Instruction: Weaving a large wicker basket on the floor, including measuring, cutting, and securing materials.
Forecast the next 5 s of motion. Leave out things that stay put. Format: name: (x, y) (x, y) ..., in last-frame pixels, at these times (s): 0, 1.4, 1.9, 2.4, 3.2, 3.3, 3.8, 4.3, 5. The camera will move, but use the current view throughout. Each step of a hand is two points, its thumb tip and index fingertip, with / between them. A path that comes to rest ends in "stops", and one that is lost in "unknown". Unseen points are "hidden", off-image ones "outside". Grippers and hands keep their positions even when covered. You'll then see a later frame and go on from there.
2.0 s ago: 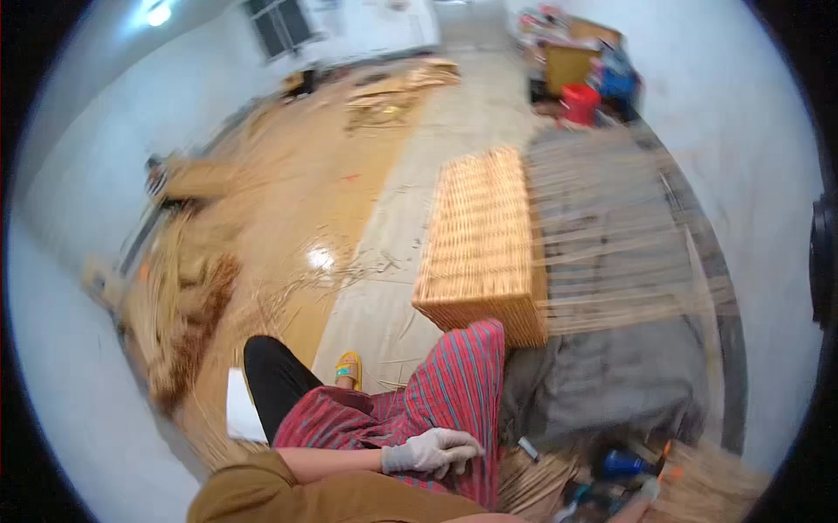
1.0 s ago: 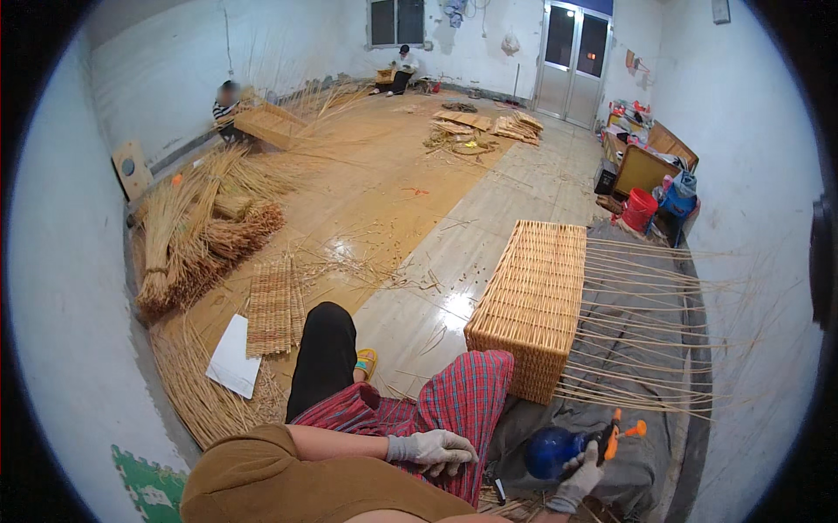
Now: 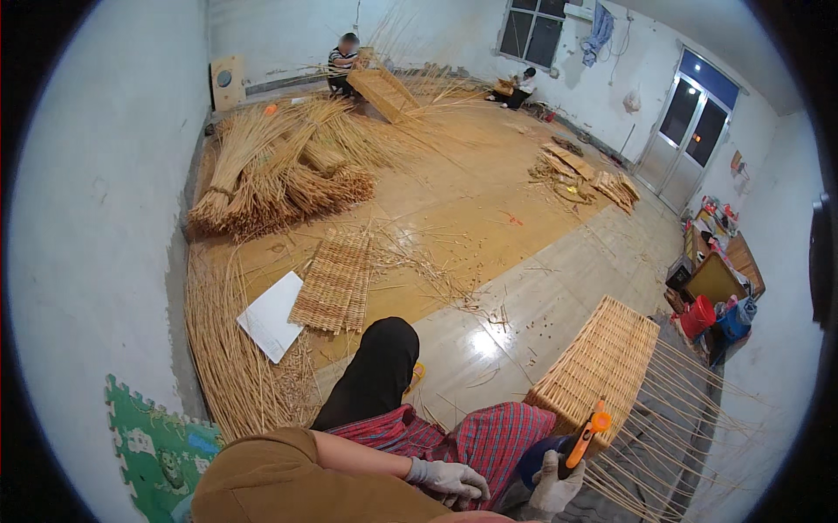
blue spray bottle with orange pump: (550, 459) (532, 466) (532, 468) (533, 471) (534, 470) (534, 471) (541, 467) (538, 409) (418, 433)
left hand: (478, 495)/(486, 498) (471, 480)/(471, 488) (475, 484)/(472, 491) (476, 482)/(474, 490) (475, 486)/(473, 493) (476, 485)/(474, 491) (473, 487)/(479, 495) (468, 469)/(483, 468) (475, 417)/(468, 415)
right hand: (554, 452)/(564, 455) (498, 443)/(522, 449) (502, 445)/(531, 454) (503, 444)/(533, 456) (505, 447)/(534, 456) (504, 448)/(534, 456) (518, 446)/(538, 452) (537, 430)/(548, 425) (404, 444)/(415, 436)

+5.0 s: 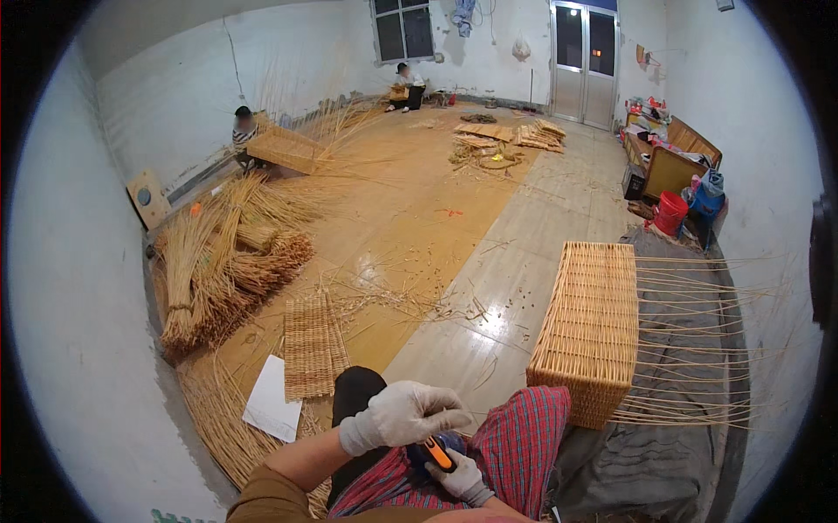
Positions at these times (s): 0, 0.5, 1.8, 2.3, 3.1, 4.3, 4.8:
blue spray bottle with orange pump: (429, 454) (457, 465) (454, 459) (625, 449) (647, 404) (664, 372) (694, 418)
left hand: (462, 422)/(457, 422) (472, 438)/(470, 435) (507, 422)/(517, 388) (474, 352)/(480, 344) (517, 351)/(521, 348) (520, 363)/(518, 358) (518, 364)/(519, 360)
right hand: (428, 466)/(437, 455) (433, 472)/(446, 468) (460, 445)/(451, 438) (688, 449)/(647, 451) (691, 360)/(671, 377) (701, 310)/(686, 333) (748, 371)/(728, 387)

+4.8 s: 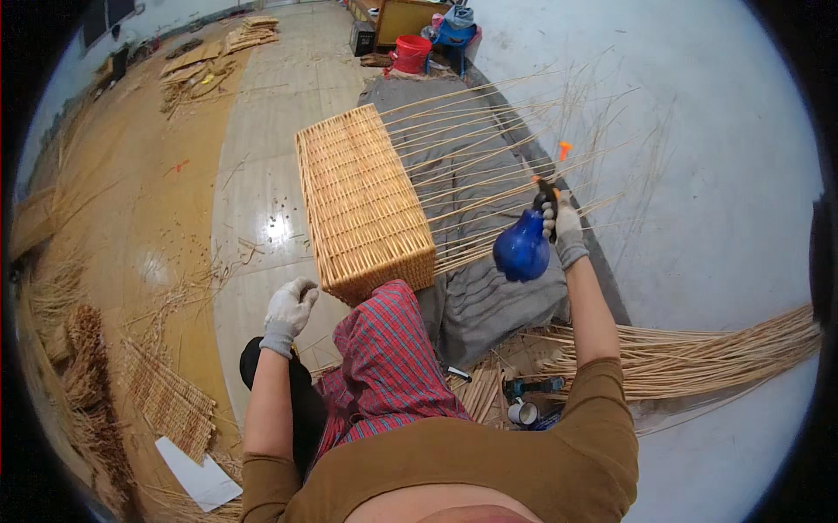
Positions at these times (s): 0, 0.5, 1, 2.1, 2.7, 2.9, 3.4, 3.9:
blue spray bottle with orange pump: (524, 245) (543, 177) (480, 224) (464, 308) (480, 307) (464, 324) (505, 307) (456, 342)
left hand: (313, 292)/(311, 286) (309, 297)/(306, 289) (328, 298)/(324, 292) (360, 305)/(339, 256) outside outside (461, 438)/(454, 368) (405, 255)/(417, 235)
right hand: (565, 187)/(548, 206) (589, 130)/(567, 142) (518, 156)/(501, 179) (515, 274)/(490, 287) (532, 274)/(507, 283) (499, 290)/(481, 306) (558, 299)/(535, 296) (495, 316)/(475, 328)

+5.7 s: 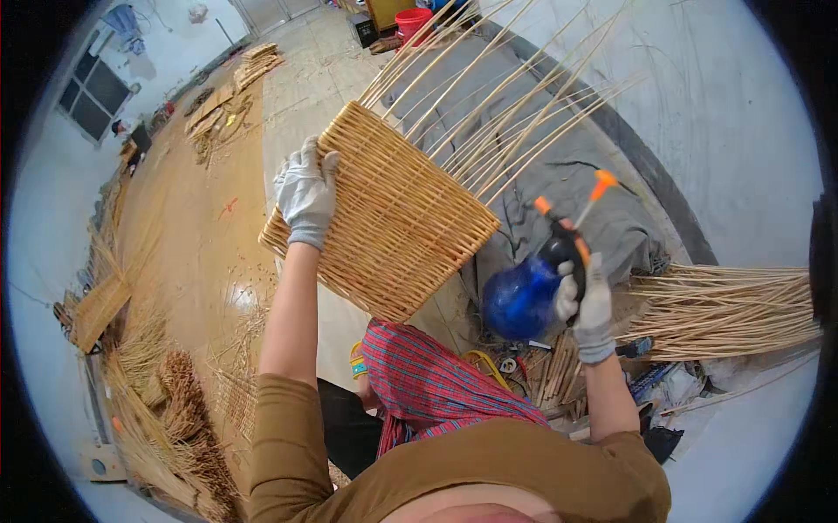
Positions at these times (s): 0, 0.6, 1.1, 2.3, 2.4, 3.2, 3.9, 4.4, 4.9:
blue spray bottle with orange pump: (526, 294) (604, 181) (554, 256) (500, 298) (496, 293) (526, 192) (558, 214) (479, 284) (516, 209)
large rectangular wicker basket with long stakes: (382, 216) (375, 213) (362, 214) (358, 198) (357, 198) (349, 192) (337, 200) (328, 206) (315, 212)
left hand: (335, 155)/(314, 140) (323, 157)/(305, 142) (469, 246)/(475, 224) (345, 175)/(317, 150) (345, 173)/(317, 148) (298, 148)/(279, 129) (257, 156)/(249, 141) (241, 167)/(235, 155) (215, 184)/(211, 180)
right hand: (599, 253)/(566, 270) (682, 180)/(644, 174) (615, 248)/(587, 245) (539, 278)/(518, 290) (539, 274)/(518, 283) (597, 176)/(564, 177) (618, 211)/(590, 208) (516, 240)/(497, 259) (581, 198)/(553, 198)

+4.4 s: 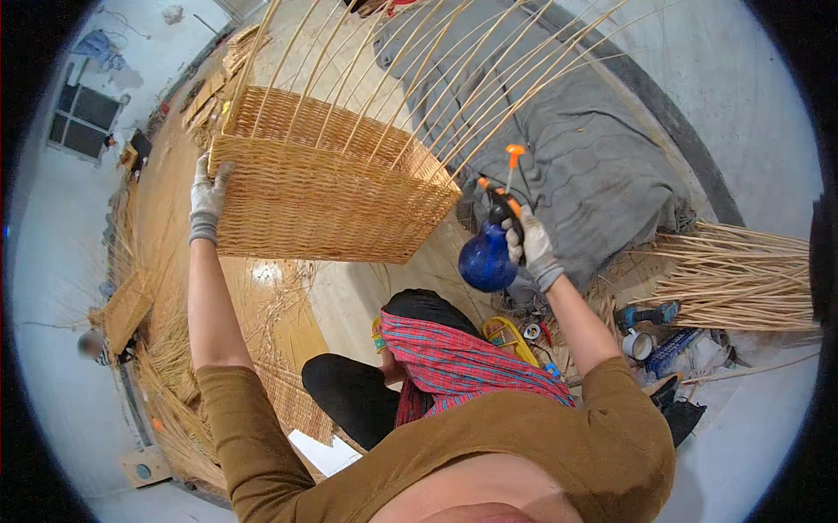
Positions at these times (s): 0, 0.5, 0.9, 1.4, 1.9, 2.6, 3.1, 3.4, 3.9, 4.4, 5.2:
blue spray bottle with orange pump: (490, 254) (523, 168) (472, 220) (503, 136) (469, 216) (523, 108) (486, 235) (491, 216) (463, 213) (459, 247) (633, 280)
large rectangular wicker basket with long stakes: (327, 183) (315, 190) (306, 196) (303, 205) (304, 210) (305, 208) (307, 209) (312, 206) (322, 193) (334, 180) (343, 231)
left hand: (226, 165)/(218, 154) (204, 186)/(201, 183) (195, 199)/(192, 194) (194, 221)/(191, 218) (196, 235)/(190, 229) (200, 239)/(194, 232) (207, 241)/(199, 234) (214, 238)/(204, 231) (232, 211)/(216, 208) (259, 175)/(232, 172) (273, 273)/(244, 278)
right hand: (527, 204)/(508, 225) (597, 156)/(566, 156) (518, 173)/(498, 193) (582, 123)/(550, 126) (520, 161)/(502, 182) (610, 91)/(577, 95) (526, 181)/(509, 208) (562, 170)/(530, 191) (530, 153)/(498, 178) (542, 193)/(506, 210) (643, 263)/(641, 272)

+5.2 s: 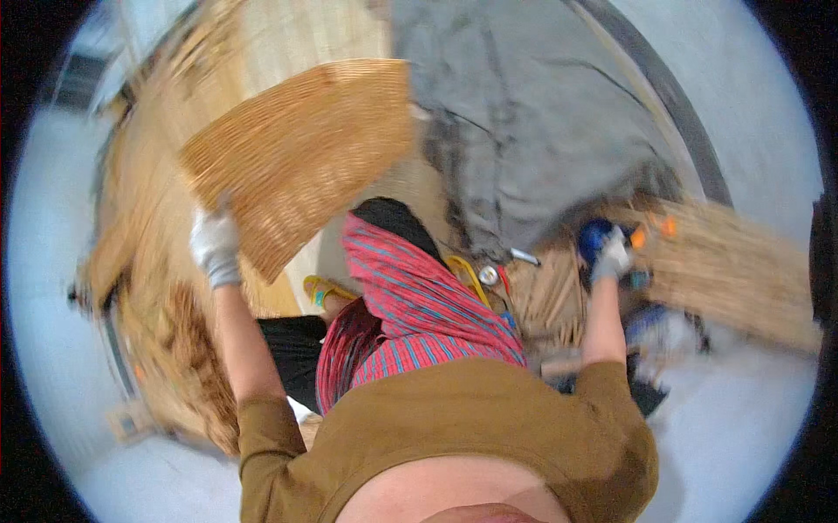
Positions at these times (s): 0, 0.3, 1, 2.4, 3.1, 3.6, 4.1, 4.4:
large rectangular wicker basket with long stakes: (304, 160) (308, 168) (319, 189) (328, 132) stops
teal cordless drill: (635, 278) (635, 278) (635, 278) (607, 282) (569, 313) (511, 234) (378, 284) (365, 301)
left hand: (225, 194)/(201, 201) (251, 235)/(224, 238) (313, 283)/(302, 289) (360, 308)/(370, 303) (383, 295)/(395, 288) (363, 265)/(354, 253) (358, 306)/(352, 262) (358, 325)/(365, 265)
right hand: (615, 227)/(613, 237) (608, 239)/(618, 257) (514, 287)/(518, 284) (630, 267)/(626, 277) (580, 308)/(572, 305) (514, 265)/(542, 231) (416, 321)/(425, 265) (406, 294)/(402, 263)

